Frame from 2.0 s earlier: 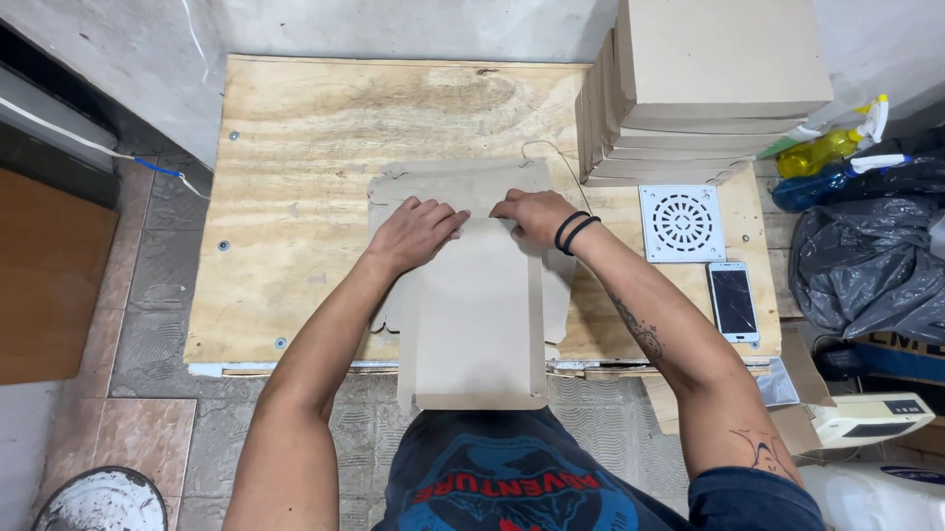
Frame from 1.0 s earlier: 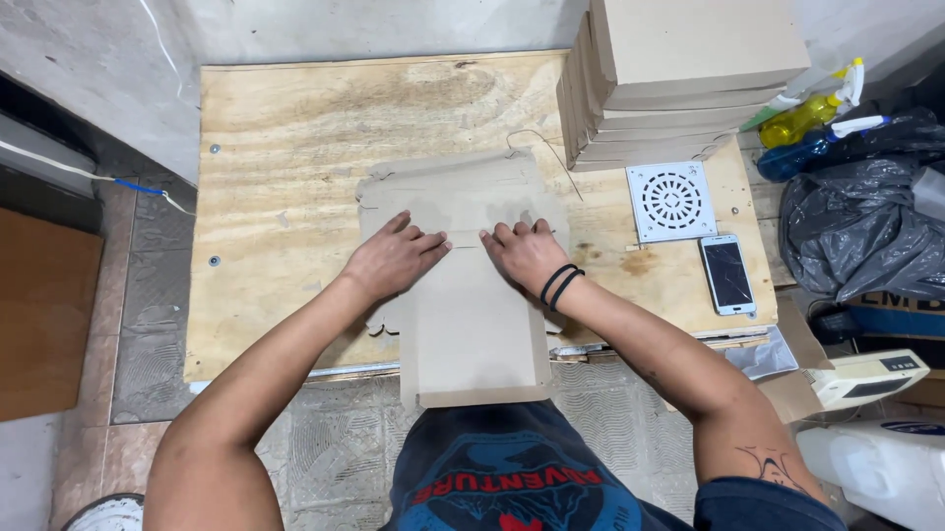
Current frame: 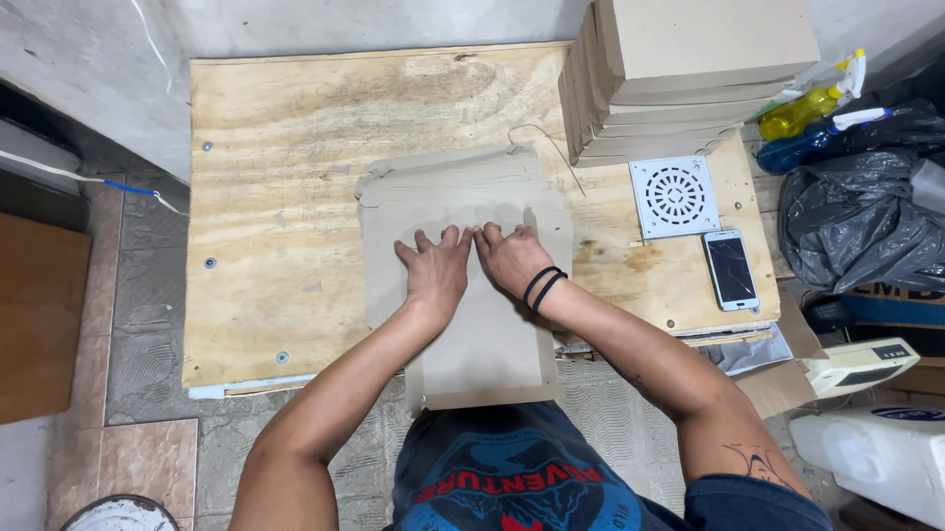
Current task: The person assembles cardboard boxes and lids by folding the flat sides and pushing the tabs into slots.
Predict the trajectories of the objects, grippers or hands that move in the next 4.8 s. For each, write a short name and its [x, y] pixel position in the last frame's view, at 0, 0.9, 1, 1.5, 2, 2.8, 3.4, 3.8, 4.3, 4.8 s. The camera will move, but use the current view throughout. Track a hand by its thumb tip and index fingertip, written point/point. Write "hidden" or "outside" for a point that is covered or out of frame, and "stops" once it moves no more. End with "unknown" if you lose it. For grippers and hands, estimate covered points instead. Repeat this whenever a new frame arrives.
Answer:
brown cardboard tray: [480, 319] [481, 311] [478, 308] [484, 303] [486, 304] [488, 306] [480, 298] [447, 275] [423, 262] [422, 268]
left hand: [451, 257]/[466, 235] [485, 229]/[468, 225] [492, 222]/[473, 221] [504, 219]/[517, 208] [508, 220]/[517, 218] [510, 219]/[515, 219] [447, 225]/[433, 189] [424, 206]/[430, 189] [459, 203]/[466, 194] [480, 210]/[492, 211]
right hand: [503, 252]/[482, 234] [544, 218]/[545, 202] [544, 226]/[543, 212] [540, 218]/[533, 207] [539, 218]/[529, 211] [528, 218]/[521, 204] [531, 213]/[523, 201] [521, 234]/[519, 220] [509, 202]/[507, 186] [512, 205]/[504, 194]

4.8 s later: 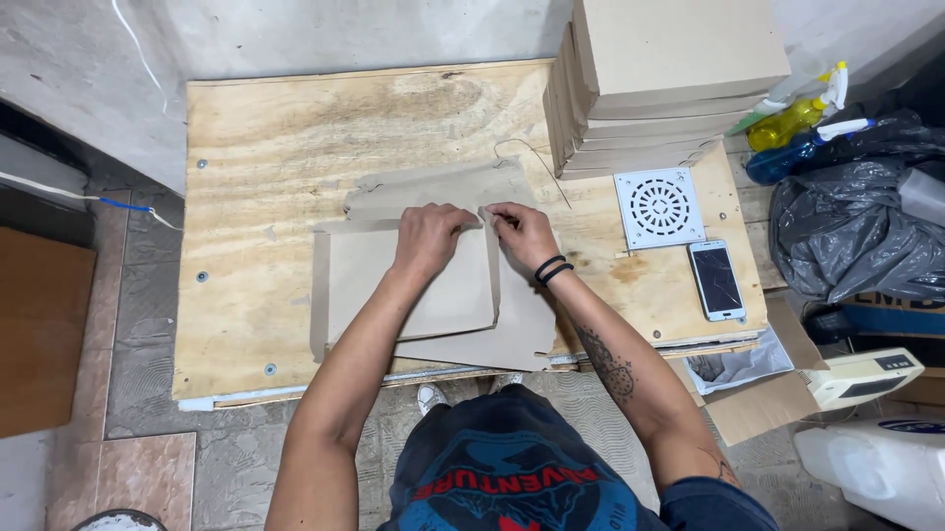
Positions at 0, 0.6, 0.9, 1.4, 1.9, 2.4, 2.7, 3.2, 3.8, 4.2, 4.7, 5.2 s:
brown cardboard tray: [406, 280] [407, 283] [408, 283] [407, 283] [404, 271] [422, 292] [437, 301] stops
left hand: [462, 223]/[473, 224] [458, 223]/[463, 232] [456, 224]/[460, 225] [458, 222]/[462, 218] [344, 233]/[316, 207] [416, 211]/[424, 200] [447, 221]/[458, 212] [448, 223]/[459, 223] [447, 225]/[455, 226] [448, 227]/[455, 229] [452, 228]/[456, 225] [383, 248]/[352, 221]
right hand: [495, 218]/[488, 208] [494, 223]/[481, 218] [487, 224]/[478, 221] [482, 218]/[475, 212] [487, 235]/[481, 224] [478, 246]/[476, 226] [477, 223]/[477, 207] [485, 218]/[478, 209] [489, 219]/[480, 215] [485, 223]/[475, 219] [477, 227]/[471, 223] [489, 223]/[486, 220]

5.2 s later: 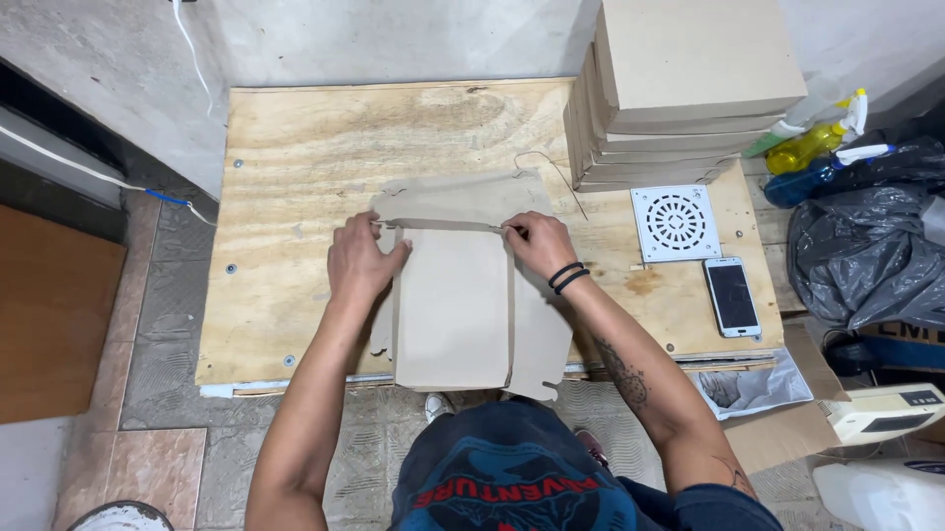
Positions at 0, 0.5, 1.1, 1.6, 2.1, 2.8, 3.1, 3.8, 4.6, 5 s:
brown cardboard tray: [455, 305] [442, 298] [453, 296] [451, 298] [449, 299] [450, 296] [451, 299] [445, 294] [338, 296] [255, 325]
left hand: [405, 247]/[377, 220] [464, 227]/[469, 220] [491, 236]/[498, 230] [484, 241]/[497, 243] [484, 238]/[497, 240] [490, 233]/[496, 224] [454, 237]/[456, 211] [367, 252]/[368, 251] [234, 306]/[241, 304] [166, 368]/[161, 356]
right hand: [508, 229]/[505, 227] [509, 245]/[507, 228] [520, 228]/[514, 221] [521, 229]/[513, 223] [515, 234]/[508, 228] [507, 234]/[504, 225] [509, 235]/[503, 228] [511, 232]/[511, 223] [418, 265]/[413, 246] [324, 282]/[322, 259]

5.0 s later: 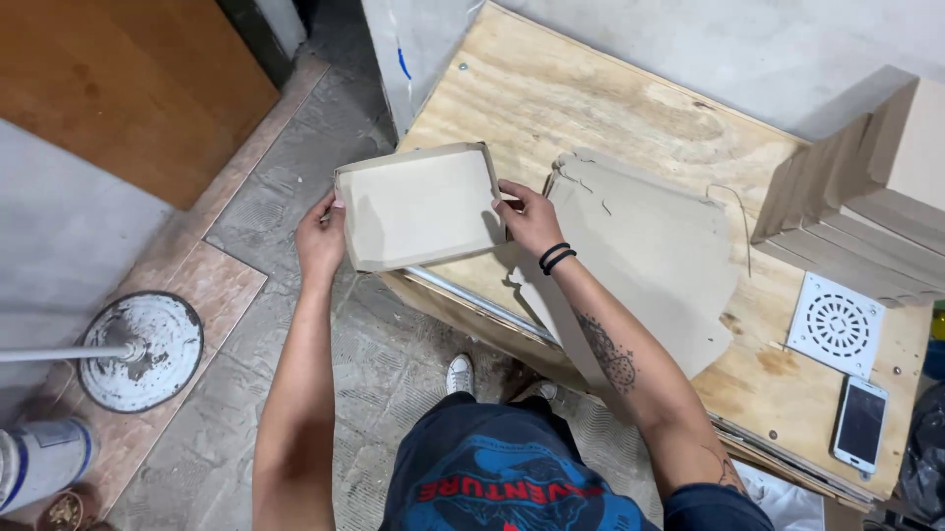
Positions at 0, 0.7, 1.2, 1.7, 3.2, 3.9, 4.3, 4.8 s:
flat die-cut cardboard sheet: [598, 288] [598, 288] [658, 295] [686, 290] [682, 266] [670, 273] stops
left hand: [338, 202]/[335, 190] [515, 238]/[519, 217] [620, 266]/[628, 230] [629, 257]/[633, 205] [637, 223]/[644, 212] [629, 232]/[635, 220] [632, 235]/[642, 230] [624, 229]/[638, 239]
right hand: [498, 201]/[502, 181] [656, 231]/[658, 218] [714, 326]/[738, 317] [737, 295]/[748, 280] [713, 265]/[714, 234] [680, 252]/[669, 240] [677, 255]/[666, 240] [683, 260]/[669, 251]

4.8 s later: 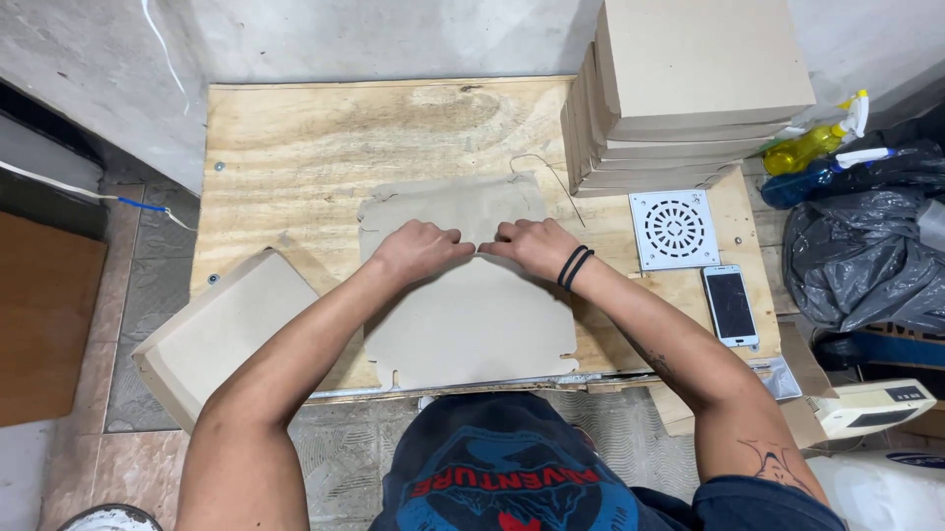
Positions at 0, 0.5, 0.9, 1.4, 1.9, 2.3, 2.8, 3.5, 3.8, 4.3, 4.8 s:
left hand: [443, 251]/[462, 252] [438, 268]/[464, 261] [450, 279]/[468, 256] [453, 285]/[468, 254] [453, 285]/[469, 255] [455, 281]/[468, 259] [437, 286]/[444, 260] [454, 286]/[441, 259] [466, 280]/[466, 255] [415, 292]/[382, 245] [438, 238]/[440, 216]
right hand: [509, 253]/[494, 249] [516, 272]/[491, 261] [503, 275]/[485, 258] [505, 279]/[484, 254] [503, 272]/[484, 256] [508, 273]/[485, 258] [516, 279]/[517, 256] [501, 281]/[501, 255] [485, 289]/[474, 264] [503, 244]/[500, 240] [546, 274]/[540, 262]

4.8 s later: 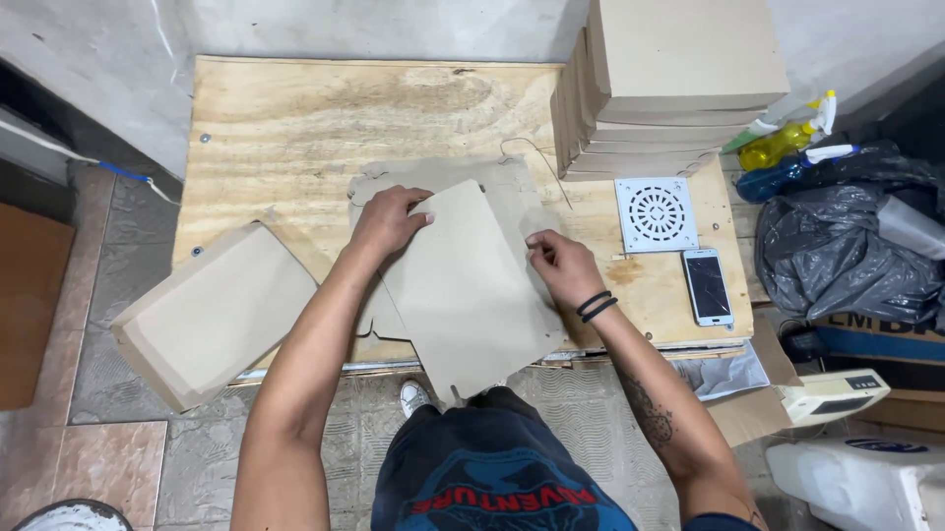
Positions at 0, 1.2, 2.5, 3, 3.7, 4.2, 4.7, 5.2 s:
flat die-cut cardboard sheet: [470, 289] [471, 299] [474, 315] [475, 312] [473, 314] [474, 315] [471, 311] [460, 270]
left hand: [428, 217]/[430, 195] [443, 216]/[461, 213] [453, 249]/[471, 226] [452, 242]/[473, 221] [459, 246]/[462, 230] [457, 252]/[461, 223] [452, 256]/[429, 213] [413, 244]/[384, 217]
right hand: [534, 253]/[528, 243] [511, 221]/[494, 214] [502, 249]/[486, 228] [502, 239]/[485, 221] [485, 242]/[483, 230] [503, 239]/[490, 223] [506, 236]/[514, 235] [536, 207]/[531, 202]

